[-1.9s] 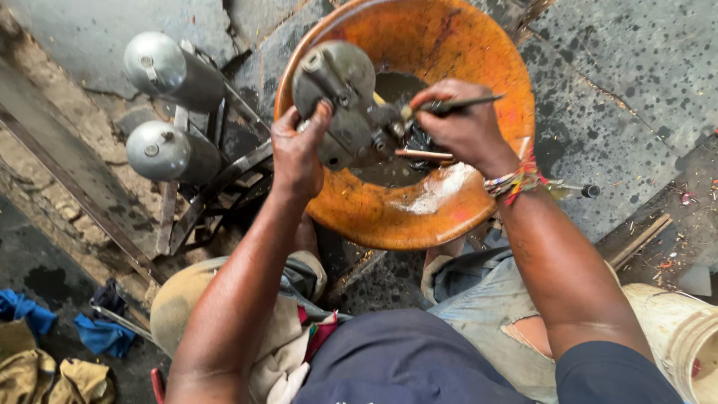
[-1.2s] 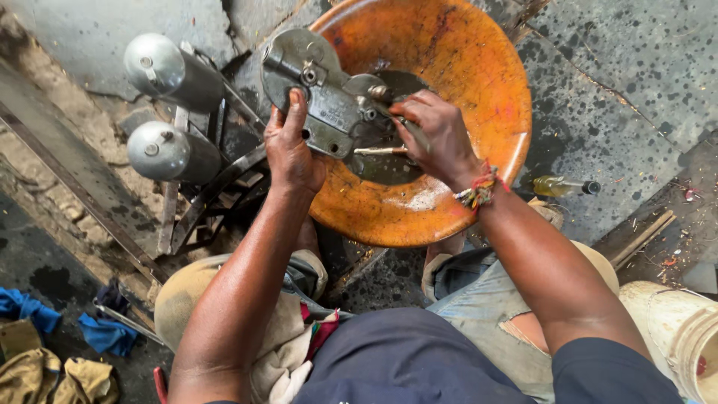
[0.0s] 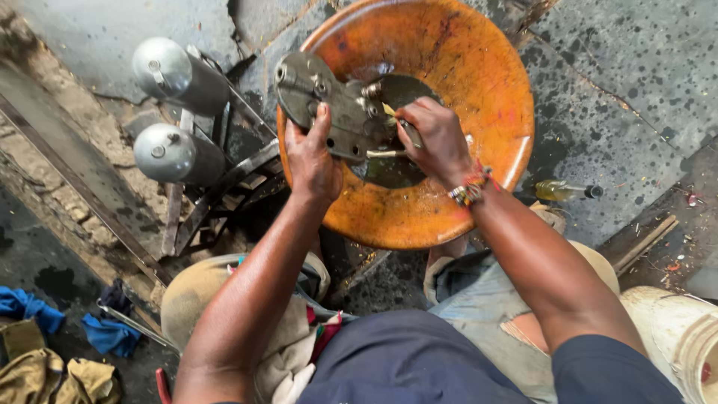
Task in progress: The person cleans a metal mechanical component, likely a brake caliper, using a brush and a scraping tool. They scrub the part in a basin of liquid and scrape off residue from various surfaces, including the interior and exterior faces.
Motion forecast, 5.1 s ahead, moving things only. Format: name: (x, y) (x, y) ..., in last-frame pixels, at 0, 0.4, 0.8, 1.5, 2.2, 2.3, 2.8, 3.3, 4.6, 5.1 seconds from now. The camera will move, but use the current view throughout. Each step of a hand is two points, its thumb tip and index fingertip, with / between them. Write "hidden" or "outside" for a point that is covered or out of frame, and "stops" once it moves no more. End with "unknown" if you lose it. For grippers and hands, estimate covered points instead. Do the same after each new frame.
grey metal machine part: (332, 107) (330, 104) (333, 104) (343, 96) (337, 90) (337, 95) (381, 107) (384, 107) (379, 101) (374, 121)
dark-handled brush: (407, 129) (403, 140) (403, 141) (392, 157) (423, 127) (432, 118) (429, 122) (411, 133) (442, 117) (463, 102)
left hand: (323, 108)/(314, 91) (314, 105)/(319, 91) (308, 98)/(322, 89) (317, 100)/(328, 89) (336, 106)/(325, 84) (334, 105)/(323, 80) (368, 137)/(371, 99) (377, 138)/(379, 98) (365, 130)/(363, 102) (353, 120)/(356, 104)
right hand: (394, 122)/(394, 111) (385, 130)/(386, 121) (389, 136)/(387, 129) (360, 153)/(358, 141) (425, 132)/(425, 125) (426, 120)/(425, 117) (398, 106)/(398, 95) (398, 123)/(393, 112) (416, 95)/(411, 86) (423, 102)/(418, 94)

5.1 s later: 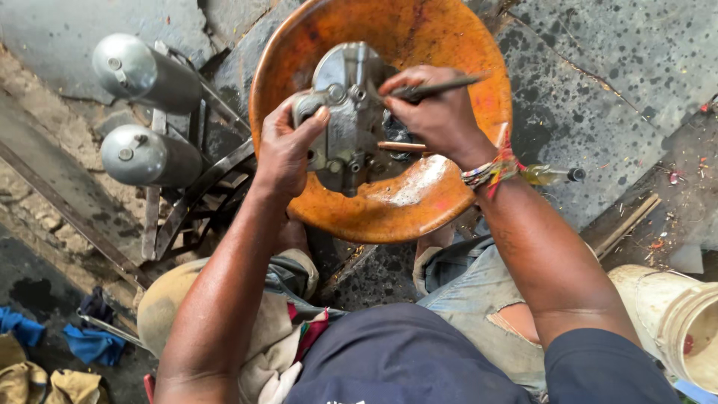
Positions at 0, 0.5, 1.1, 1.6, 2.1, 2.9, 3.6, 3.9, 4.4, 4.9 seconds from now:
grey metal machine part: (346, 114) (350, 114) (334, 106) (349, 94) (354, 105) (306, 75) (315, 81) (310, 86) (323, 97) (325, 89)
dark-handled brush: (432, 89) (462, 73) (426, 104) (394, 144) (404, 107) (414, 85) (387, 67) stops
yellow-handled knife: (305, 98) (305, 98) (305, 98) (305, 98) (305, 98) (305, 98) (310, 101) (268, 71) (1, 199) (60, 191)
left hand: (323, 114)/(326, 97) (321, 120)/(324, 104) (325, 115)/(316, 98) (349, 118)/(341, 100) (349, 130)/(346, 103) (312, 96)/(301, 72) (318, 111)/(308, 83) (315, 110)/(303, 85) (327, 120)/(320, 92) (325, 119)/(318, 92)
right hand: (394, 91)/(388, 83) (399, 84)/(398, 80) (387, 104)/(385, 98) (373, 107)/(362, 100) (376, 91)/(371, 84) (404, 112)/(410, 105) (381, 114)/(374, 98) (399, 68)/(405, 54) (381, 73)/(378, 66) (392, 69)/(392, 61)

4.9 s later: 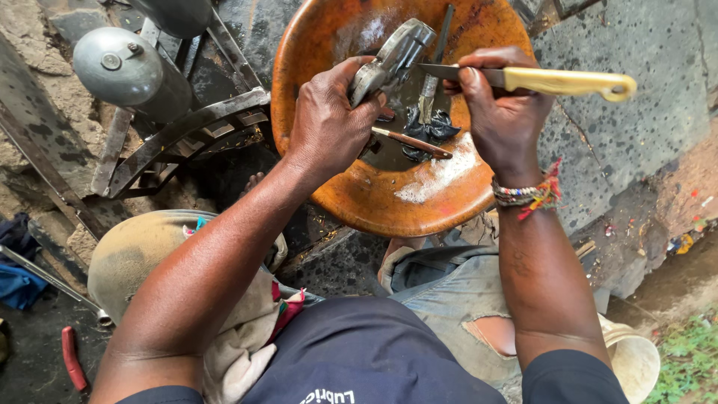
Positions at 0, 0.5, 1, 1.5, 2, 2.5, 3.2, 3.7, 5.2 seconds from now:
grey metal machine part: (389, 65) (392, 72) (394, 72) (393, 75) stops
yellow-handled knife: (525, 80) (507, 88) (516, 83) (547, 75) (538, 73) (549, 73) (559, 68) (573, 59) (548, 78)
left hand: (380, 96)/(379, 65) (385, 104)/(384, 71) (385, 104)/(383, 72) (383, 108)/(381, 76) (385, 109)/(384, 78) (383, 107)/(387, 73) (390, 110)/(387, 77) stops
right hand: (464, 69)/(467, 61) (453, 77)/(455, 70) (456, 70)/(457, 66) (453, 77)/(452, 72) (451, 72)/(450, 68) (457, 76)/(458, 69) (454, 80)/(457, 71) (465, 71)/(464, 67) (439, 85)/(440, 80)

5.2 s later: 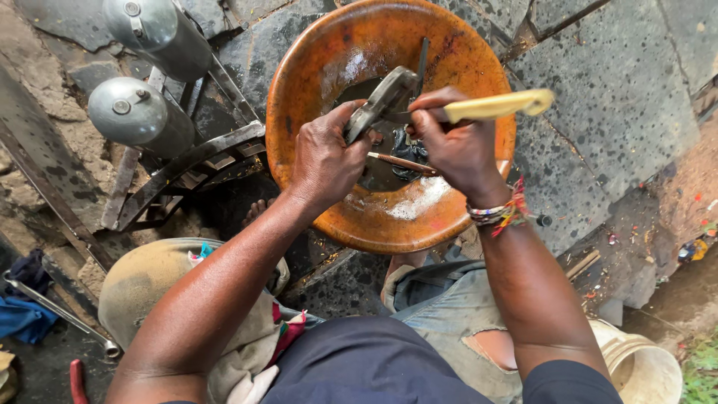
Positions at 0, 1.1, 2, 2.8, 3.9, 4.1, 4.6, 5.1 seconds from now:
grey metal machine part: (380, 104) (380, 105) (374, 133) (376, 135) (378, 135) (378, 133) (378, 118) (380, 119)
yellow-handled knife: (469, 109) (494, 94) (485, 112) (472, 117) (467, 116) (477, 112) (471, 110) (482, 101)
right hand: (420, 108)/(421, 104) (440, 98)/(441, 93) (439, 99)/(442, 91) (431, 102)/(432, 95) (424, 107)/(426, 102) (428, 104)/(427, 99) (422, 111)/(421, 108) (436, 98)/(435, 95)

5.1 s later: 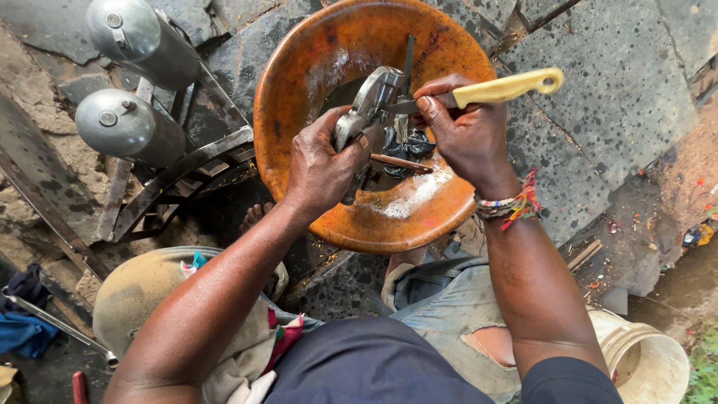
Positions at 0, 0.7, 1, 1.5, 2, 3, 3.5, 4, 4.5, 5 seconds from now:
yellow-handled knife: (471, 94) (478, 104) (461, 122) (463, 128) (463, 130) (485, 122) (455, 137) (454, 138) (459, 129) (470, 118)
right hand: (424, 94)/(423, 91) (421, 106)/(419, 100) (406, 116)/(404, 111) (405, 122)/(401, 117) (412, 113)/(407, 109) (425, 115)/(423, 110) (407, 125)/(406, 118) (406, 126)/(404, 121) (408, 122)/(406, 115) (421, 114)/(418, 109)

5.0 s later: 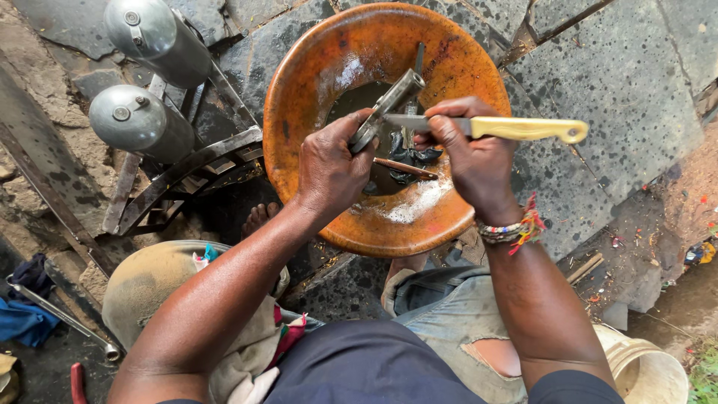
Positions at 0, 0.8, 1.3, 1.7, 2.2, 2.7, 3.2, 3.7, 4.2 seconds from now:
grey metal machine part: (385, 111) (381, 100) (381, 97) (409, 139) (367, 136) (343, 121) (343, 119) (345, 119) (357, 115)
yellow-handled knife: (485, 127) (541, 106) (445, 132) (447, 120) (504, 103) (456, 177) (453, 170) (453, 172) (482, 125)
left hand: (374, 138)/(374, 112) (374, 135)/(371, 109) (408, 141)/(378, 108) (385, 128)/(355, 99) (366, 113)/(353, 109) (347, 99)/(313, 101) (350, 98)/(310, 106) (350, 96)/(310, 105) (350, 89)/(338, 97)
right hand: (436, 120)/(433, 115) (512, 83)/(507, 71) (429, 114)/(413, 102) (428, 111)/(413, 102) (476, 80)/(461, 68) (405, 153)/(403, 142) (409, 143)/(406, 134) (407, 141)/(401, 132) (463, 101)/(454, 90)

